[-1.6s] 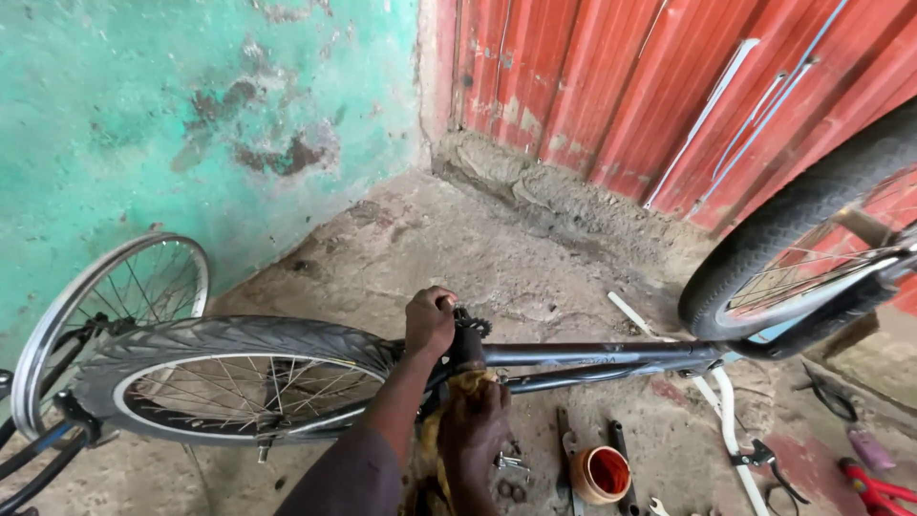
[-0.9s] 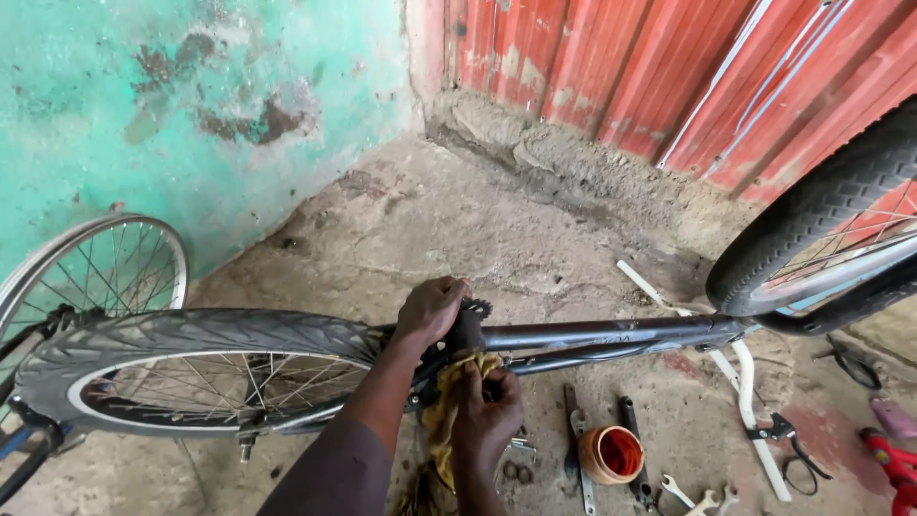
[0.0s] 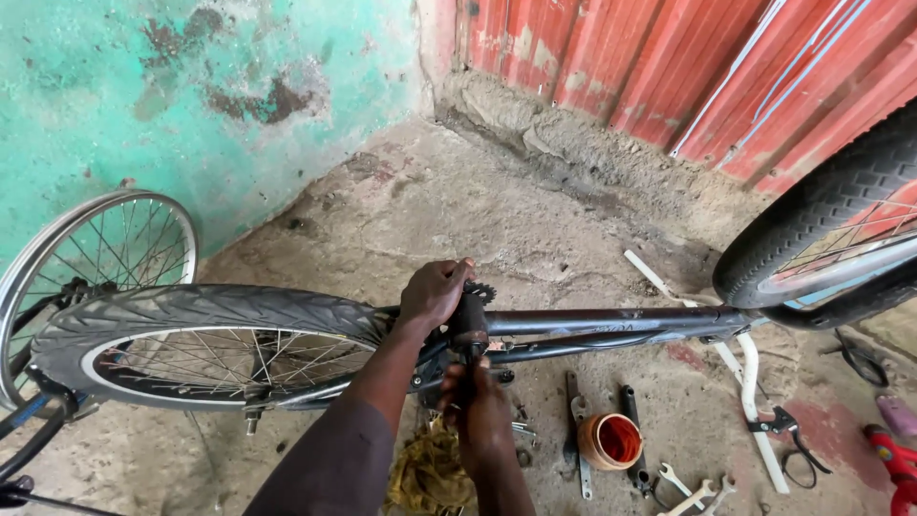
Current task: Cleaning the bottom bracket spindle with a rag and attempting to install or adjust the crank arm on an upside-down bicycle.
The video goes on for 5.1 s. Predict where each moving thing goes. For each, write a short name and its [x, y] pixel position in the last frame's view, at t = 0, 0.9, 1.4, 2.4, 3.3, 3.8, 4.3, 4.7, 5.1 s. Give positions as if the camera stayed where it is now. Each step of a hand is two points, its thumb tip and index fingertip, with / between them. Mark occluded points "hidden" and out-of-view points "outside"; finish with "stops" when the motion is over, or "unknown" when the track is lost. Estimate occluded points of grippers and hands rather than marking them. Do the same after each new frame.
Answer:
black crank arm with sprocket: [473, 291] [472, 289] [485, 282] [510, 270] [436, 251] [430, 250] stops
dark threaded metal ring: hidden hidden [546, 303] [479, 363] [491, 370] [486, 368] [482, 364] [482, 373] [476, 372]
left hand: [470, 263]/[470, 288] [423, 221]/[473, 236] [519, 243]/[535, 257] [484, 264]/[465, 272] [468, 246]/[467, 261] [461, 250]/[461, 263] [462, 247]/[459, 255] stops
right hand: [498, 363]/[450, 376] [500, 328]/[503, 348] [549, 315]/[541, 323] [490, 372]/[489, 380] [489, 376]/[494, 379] [473, 384]/[494, 365] [468, 376]/[487, 363] [492, 372]/[493, 381] [493, 376]/[484, 383]

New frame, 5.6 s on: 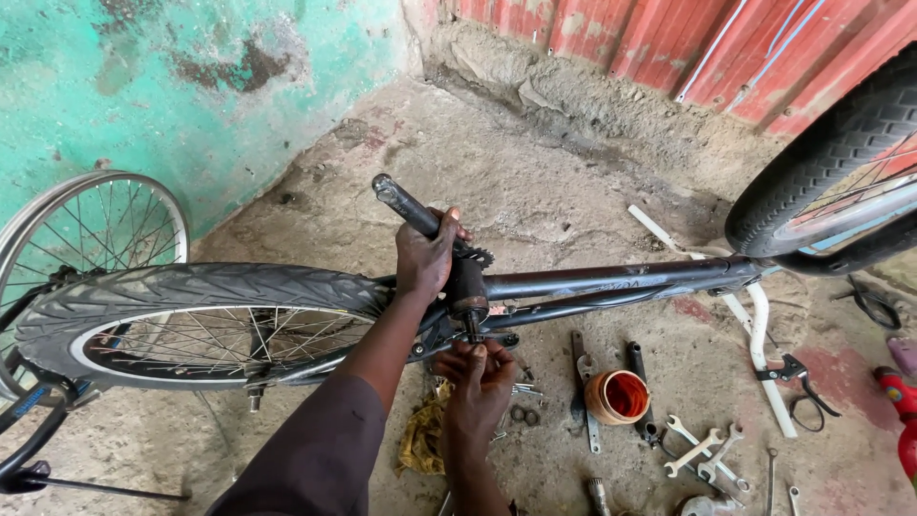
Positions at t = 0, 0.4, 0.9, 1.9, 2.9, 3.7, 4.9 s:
yellow rag: [426, 436] [426, 436] [426, 436] [426, 436] [426, 436] [423, 442] [457, 431]
dark threaded metal ring: [474, 340] [476, 329] [475, 317] stops
metal lock nut: [532, 417] [532, 417] [532, 417] [532, 417] [532, 417] [532, 417] [553, 424]
right hand: [479, 349]/[483, 346] [458, 334]/[485, 331] [461, 325]/[483, 324] [460, 321]/[485, 322] outside/[492, 508] [399, 508]/[418, 481] [557, 430]/[562, 434]

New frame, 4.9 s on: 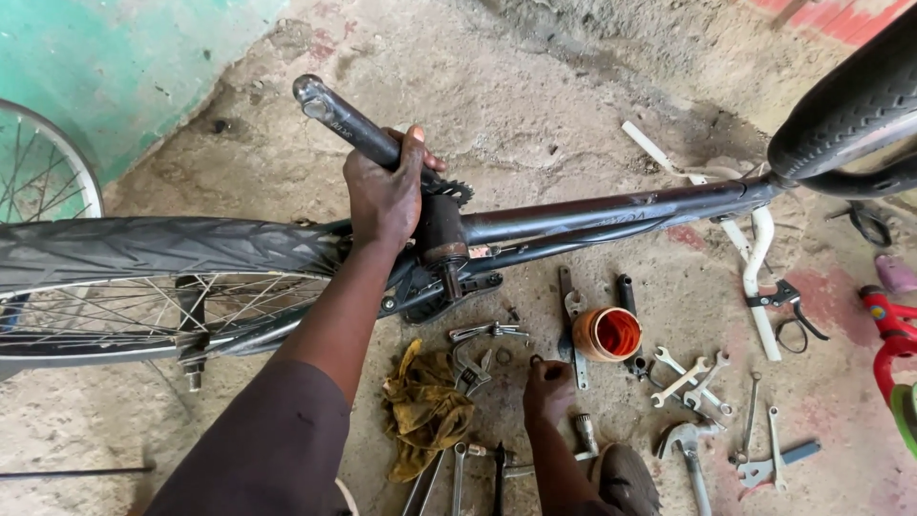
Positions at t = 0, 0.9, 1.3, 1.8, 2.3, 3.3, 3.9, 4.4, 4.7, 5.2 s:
black crank arm with sprocket: [367, 138] [370, 139] [379, 139] [372, 140] [370, 135] [368, 131] [416, 125] [451, 120] [440, 121] [441, 117]
silver metal washer: [503, 355] [513, 346] [513, 331] [469, 304] [484, 294] [466, 294] [459, 294] [458, 294] [456, 297] [457, 288]
left hand: [415, 134]/[426, 159] [421, 136]/[425, 156] [431, 133]/[431, 153] [422, 131]/[424, 146] [420, 129]/[420, 150] [392, 128]/[421, 151] [421, 148]/[430, 117] [425, 144]/[439, 153] [407, 138]/[428, 160] [408, 134]/[424, 165]
right hand: [541, 367]/[546, 371] [509, 352]/[514, 359] [517, 329]/[503, 326] [471, 312]/[468, 297] [480, 314]/[483, 286] [473, 312]/[475, 296] [472, 308]/[470, 298] [468, 308]/[467, 298] [464, 305]/[464, 295] [464, 302]/[467, 290]

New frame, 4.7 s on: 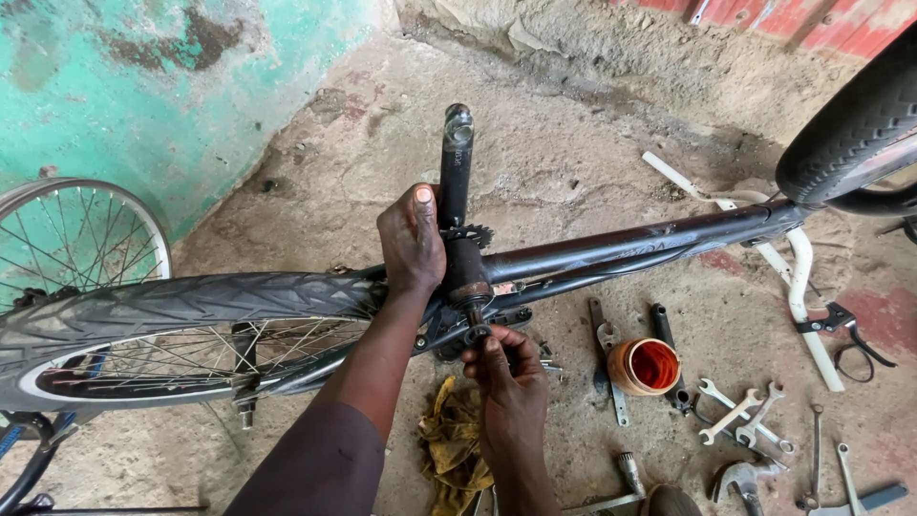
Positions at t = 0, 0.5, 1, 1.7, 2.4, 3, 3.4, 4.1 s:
silver metal washer: [479, 337] [480, 329] [479, 319] [480, 313] [475, 306] stops
left hand: [425, 191]/[448, 207] [426, 187]/[444, 212] [424, 185]/[440, 216] [428, 183]/[432, 223] stops
right hand: [489, 344]/[488, 334] [488, 341]/[491, 328] [461, 336]/[491, 320] [461, 319]/[491, 311] [486, 349]/[509, 341] [461, 317]/[488, 311] stops

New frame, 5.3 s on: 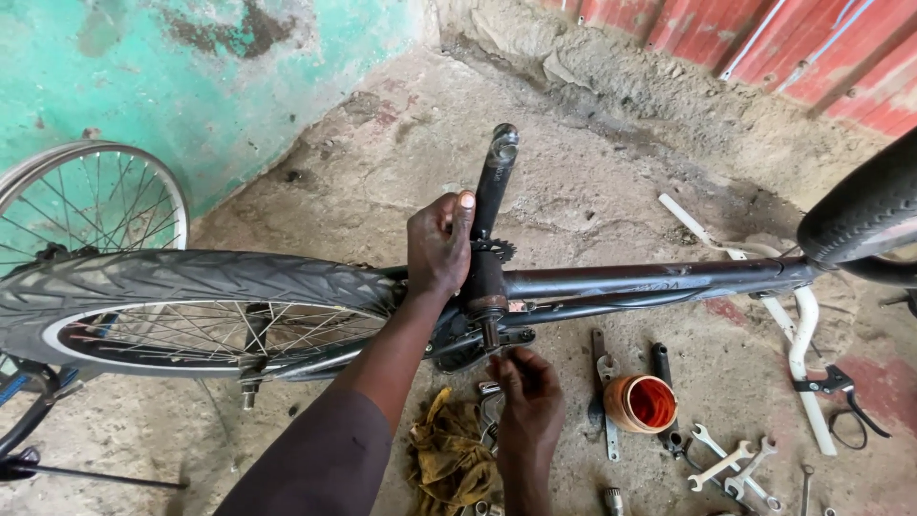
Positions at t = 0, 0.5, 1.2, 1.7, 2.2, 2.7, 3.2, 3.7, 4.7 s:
black crank arm with sprocket: [491, 186] [495, 186] [496, 186] [496, 187] [497, 187] [497, 187] [490, 184] [496, 187] [460, 191]
metal lock nut: [500, 355] [512, 350] [510, 358] [489, 334] [493, 325] stops
left hand: [469, 197]/[467, 233] [472, 197]/[467, 237] [474, 197]/[466, 237] [474, 195]/[465, 236] [478, 198]/[470, 238] [477, 198]/[470, 237] [483, 201]/[475, 236] [456, 207]/[480, 220] [474, 202]/[486, 224]
right hand: [498, 368]/[513, 354] [512, 368]/[522, 364] [515, 364]/[521, 342] [481, 349]/[507, 333] [485, 332]/[505, 329] stops

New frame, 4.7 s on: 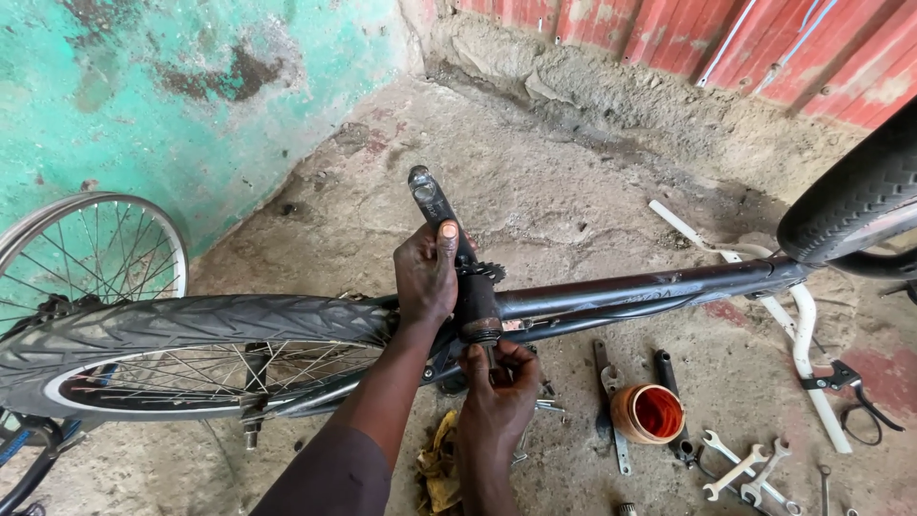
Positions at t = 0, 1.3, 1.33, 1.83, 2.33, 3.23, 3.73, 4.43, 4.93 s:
black crank arm with sprocket: [440, 215] [438, 214] [439, 215] [434, 215] [444, 228] [423, 302] [413, 303] [432, 288] [441, 270]
dark bicycle: [543, 301] [543, 301] [543, 301] [538, 302] [553, 306] [537, 327] [537, 326] [549, 339] [554, 330]
metal lock nut: [484, 340] [486, 338] [487, 339] [479, 340] [482, 352] hidden hidden [479, 408] [483, 388]
left hand: [453, 225]/[469, 246] [452, 227]/[470, 245] [452, 227]/[471, 245] [438, 232]/[464, 246] [441, 240]/[471, 254] [416, 314]/[461, 297] [400, 317]/[458, 295] [437, 299]/[467, 286] [449, 277]/[475, 279]
right hand: [472, 352]/[494, 347] [479, 350]/[485, 353] [477, 351]/[491, 352] [496, 344]/[475, 352] [506, 362]/[484, 360] unknown

